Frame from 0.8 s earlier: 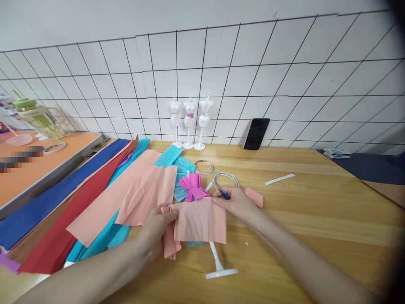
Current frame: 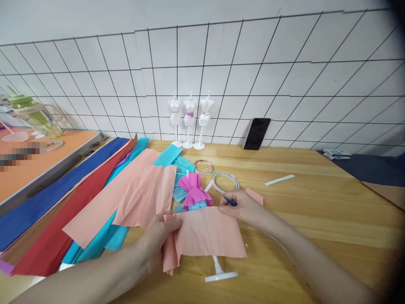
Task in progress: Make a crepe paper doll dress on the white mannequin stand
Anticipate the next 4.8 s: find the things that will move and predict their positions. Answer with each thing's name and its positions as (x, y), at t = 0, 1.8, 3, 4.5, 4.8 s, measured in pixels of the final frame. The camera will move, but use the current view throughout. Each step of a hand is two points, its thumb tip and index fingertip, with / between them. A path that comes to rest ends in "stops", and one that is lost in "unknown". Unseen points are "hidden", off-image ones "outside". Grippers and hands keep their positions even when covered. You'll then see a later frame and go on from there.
peach crepe paper strip: (204, 233) hidden (138, 249) (198, 218) (202, 218)
small blue scissors: (230, 201) (220, 237) (227, 227) (229, 213) (236, 194)
white mannequin stand with magenta and blue dress: (197, 200) (197, 200) (202, 193) (197, 197) (197, 197)
left hand: (186, 219)/(186, 220) outside (162, 213)/(156, 217) (193, 174)/(186, 182) (189, 177)/(185, 187)
right hand: (219, 208)/(224, 211) (216, 243)/(231, 250) (233, 232)/(236, 242) (220, 230)/(222, 230) (226, 208)/(227, 207)

